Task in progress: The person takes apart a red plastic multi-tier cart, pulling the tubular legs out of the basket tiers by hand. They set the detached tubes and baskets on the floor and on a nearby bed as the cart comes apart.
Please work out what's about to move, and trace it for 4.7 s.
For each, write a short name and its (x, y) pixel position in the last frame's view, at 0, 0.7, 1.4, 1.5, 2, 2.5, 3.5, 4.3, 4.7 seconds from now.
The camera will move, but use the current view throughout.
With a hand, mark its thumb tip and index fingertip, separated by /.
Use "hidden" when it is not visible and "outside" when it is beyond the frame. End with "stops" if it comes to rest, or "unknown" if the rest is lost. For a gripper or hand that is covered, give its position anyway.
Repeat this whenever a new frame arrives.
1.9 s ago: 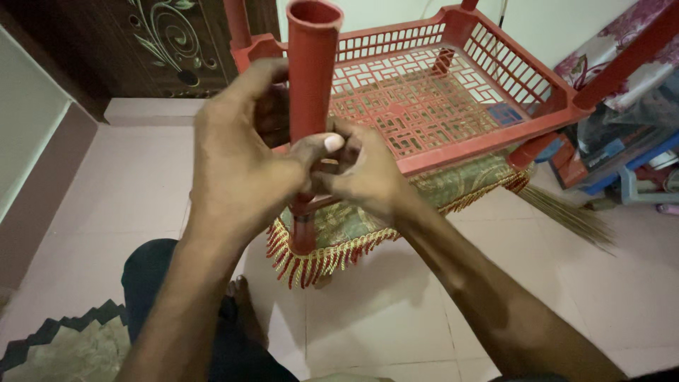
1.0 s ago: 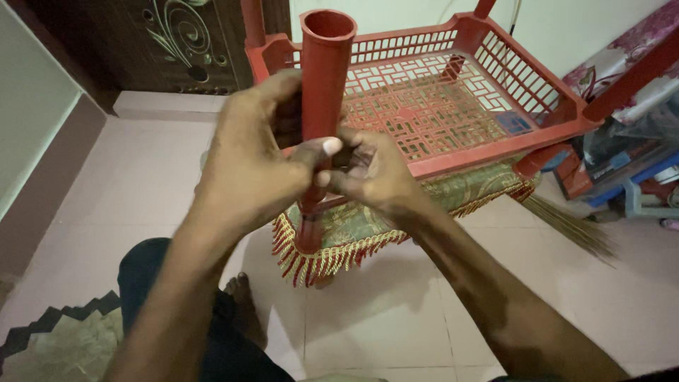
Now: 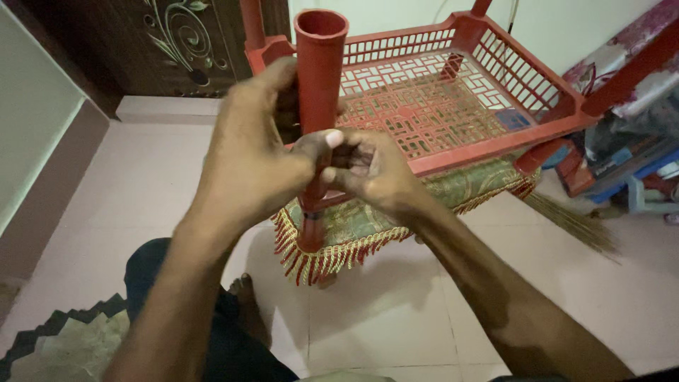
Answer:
left hand: (339, 135)/(330, 87) (334, 65)/outside (343, 56)/outside (340, 54)/outside (329, 87)/(328, 34) (321, 161)/(317, 129) (358, 153)/(352, 140) (357, 161)/(340, 148) (362, 158)/(342, 146)
right hand: (324, 174)/(317, 148) (297, 114)/(323, 72) (303, 113)/(322, 75) (303, 111)/(311, 76) (311, 130)/(323, 86) (247, 60)/(294, 48) (234, 40)/(287, 49) (257, 58)/(289, 36) (235, 39)/(296, 35)

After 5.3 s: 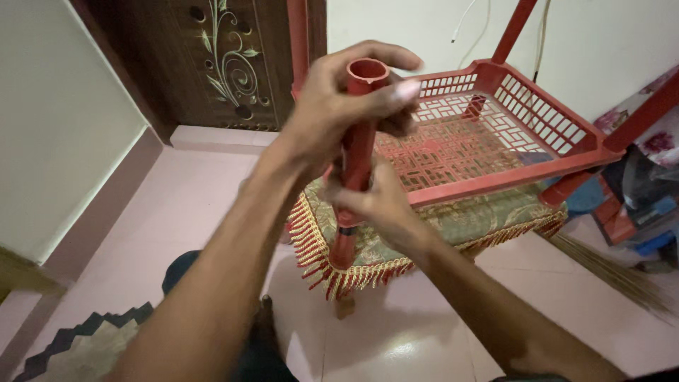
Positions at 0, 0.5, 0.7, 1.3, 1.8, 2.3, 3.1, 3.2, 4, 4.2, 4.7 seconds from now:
red plastic tube: (359, 140) (358, 133) (354, 130) (339, 109) (320, 146) (310, 132) outside outside hidden hidden hidden
left hand: (401, 97)/(406, 73) (401, 57)/(386, 82) (390, 66)/(355, 57) (342, 18)/(324, 18) (274, 132)/(280, 139) (271, 121)/(272, 125) outside outside unknown
right hand: (326, 188)/(337, 167) (329, 169)/(338, 166) (317, 154)/(324, 150) (324, 172)/(338, 163) (376, 142)/(384, 133) (367, 134)/(377, 129) outside outside (244, 106)/(204, 128) outside unknown

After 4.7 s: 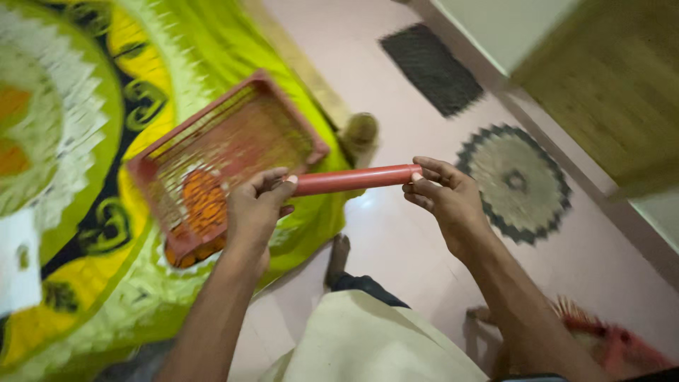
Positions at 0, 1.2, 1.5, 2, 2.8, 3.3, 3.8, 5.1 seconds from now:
red plastic tube: (350, 179) (93, 56) (93, 56) (93, 56) (93, 56) hidden hidden hidden
left hand: (292, 179)/(289, 173) (218, 213)/(215, 222) (225, 226)/(225, 236) (227, 220)/(225, 227) (356, 241)/(350, 242) outside outside outside
right hand: (418, 180)/(417, 163) (292, 163)/(294, 167) (302, 171)/(302, 174) (297, 178)/(297, 183) (422, 309)/(417, 308) outside outside outside

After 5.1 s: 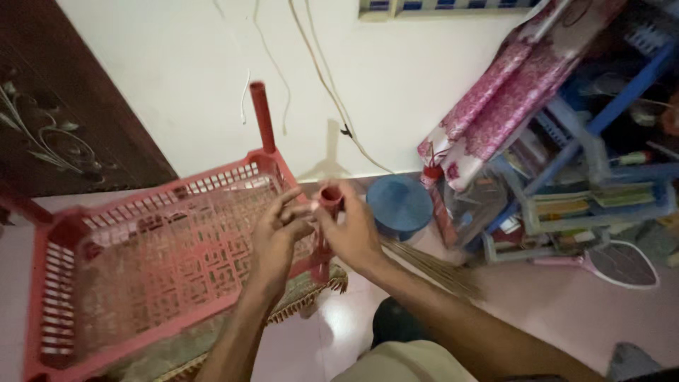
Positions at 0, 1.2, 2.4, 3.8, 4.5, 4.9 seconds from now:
red plastic tube: (327, 223) (342, 213) (340, 211) (337, 214) stops
left hand: (304, 224)/(300, 192) (339, 245)/(336, 221) (340, 245)/(336, 222) stops
right hand: (318, 206)/(324, 184) (306, 180)/(326, 179) (300, 172)/(325, 181) (298, 180)/(326, 193) (301, 208)/(325, 196) (292, 205)/(325, 200)

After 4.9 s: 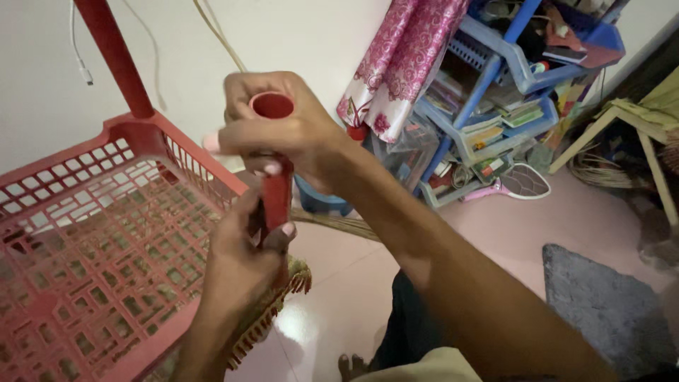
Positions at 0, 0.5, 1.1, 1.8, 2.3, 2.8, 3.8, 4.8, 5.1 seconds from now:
red plastic tube: (276, 178) (274, 173) (282, 166) (268, 175) (273, 173) (275, 172) (272, 166) (276, 168) (278, 163)
left hand: (294, 226)/(281, 190) (295, 230)/(285, 200) (300, 228)/(278, 197) (298, 229)/(278, 203) (296, 229)/(277, 178) (298, 223)/(276, 194) (295, 226)/(270, 203) (286, 235)/(281, 207) (296, 233)/(269, 209)
right hand: (195, 143)/(256, 130) (202, 118)/(243, 132) (244, 64)/(265, 100) (177, 95)/(227, 138) (171, 71)/(235, 122) (215, 69)/(250, 122) (196, 76)/(240, 115) (197, 71)/(243, 115) (220, 81)/(270, 119)

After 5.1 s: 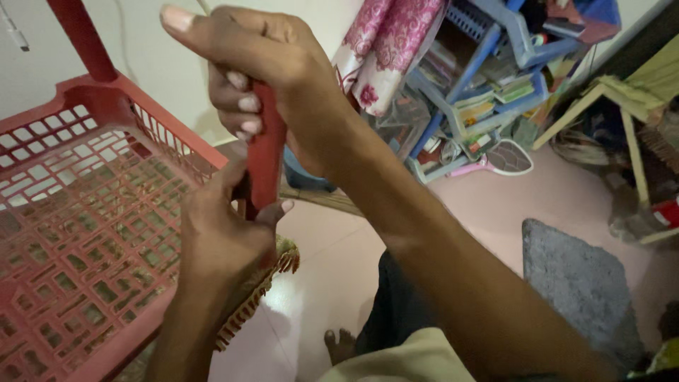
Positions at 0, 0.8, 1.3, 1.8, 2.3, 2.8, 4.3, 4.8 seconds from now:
red plastic tube: (265, 133) (263, 136) (297, 120) (240, 163) (236, 121) outside hidden outside
left hand: (284, 209)/(254, 183) (292, 201)/(272, 161) (244, 177)/(226, 147) (173, 152)/(166, 148) (146, 97)/(141, 103) unknown
right hand: (195, 29)/(256, 80) (162, 39)/(221, 86) outside/(377, 37) (313, 112)/(312, 127) (316, 63)/(313, 89) outside unknown

